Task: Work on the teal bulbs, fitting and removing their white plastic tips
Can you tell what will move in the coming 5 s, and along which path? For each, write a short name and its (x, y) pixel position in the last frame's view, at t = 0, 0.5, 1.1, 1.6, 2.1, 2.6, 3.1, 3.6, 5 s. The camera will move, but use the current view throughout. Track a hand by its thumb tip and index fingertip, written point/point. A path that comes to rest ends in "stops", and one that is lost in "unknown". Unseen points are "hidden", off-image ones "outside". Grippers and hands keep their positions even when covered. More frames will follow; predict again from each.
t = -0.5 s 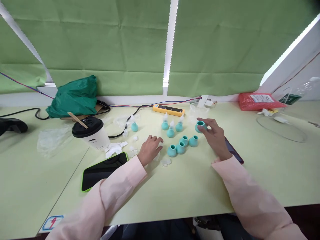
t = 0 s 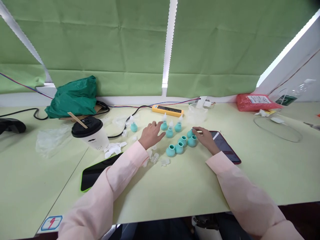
teal bulb: (170, 133) (173, 148) (179, 171) (178, 161) (175, 160) (176, 161) (178, 160) (173, 167) (168, 132)
white plastic tip: (171, 125) (168, 119) (159, 145) hidden hidden hidden hidden hidden hidden
clear plastic collar: (170, 128) (171, 143) (171, 166) (169, 156) (166, 154) (166, 156) (155, 149) hidden hidden
left hand: (164, 133)/(162, 124) (171, 120)/(168, 118) (166, 141)/(158, 154) (161, 150)/(163, 143) (162, 156)/(166, 156) (161, 156)/(165, 155) (154, 146)/(155, 147) (164, 156)/(162, 156) (147, 149)/(145, 146)
right hand: (194, 130)/(193, 128) (192, 138)/(202, 129) (171, 171)/(169, 168) (168, 163)/(172, 159) (171, 162)/(169, 155) (171, 161)/(170, 158) (176, 155)/(175, 156) (167, 169)/(167, 168) (168, 133)/(166, 127)

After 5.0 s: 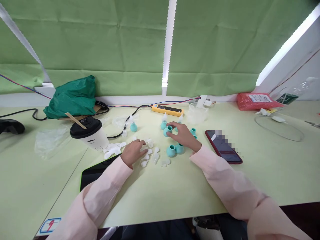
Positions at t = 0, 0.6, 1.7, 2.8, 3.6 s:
teal bulb: (168, 131) (168, 140) stops
teal bulb: (134, 127) (134, 128) (171, 169) (171, 166) (173, 162)
clear plastic collar: (132, 123) hidden (165, 160) (163, 160) (155, 150)
left hand: (147, 149)/(145, 146) (136, 118)/(133, 115) (156, 148)/(155, 147) (159, 158)/(160, 159) (153, 148)/(154, 149)
right hand: (168, 133)/(166, 127) (168, 135)/(168, 127) (166, 167)/(166, 170) (167, 166)/(167, 167) (169, 162)/(170, 163)

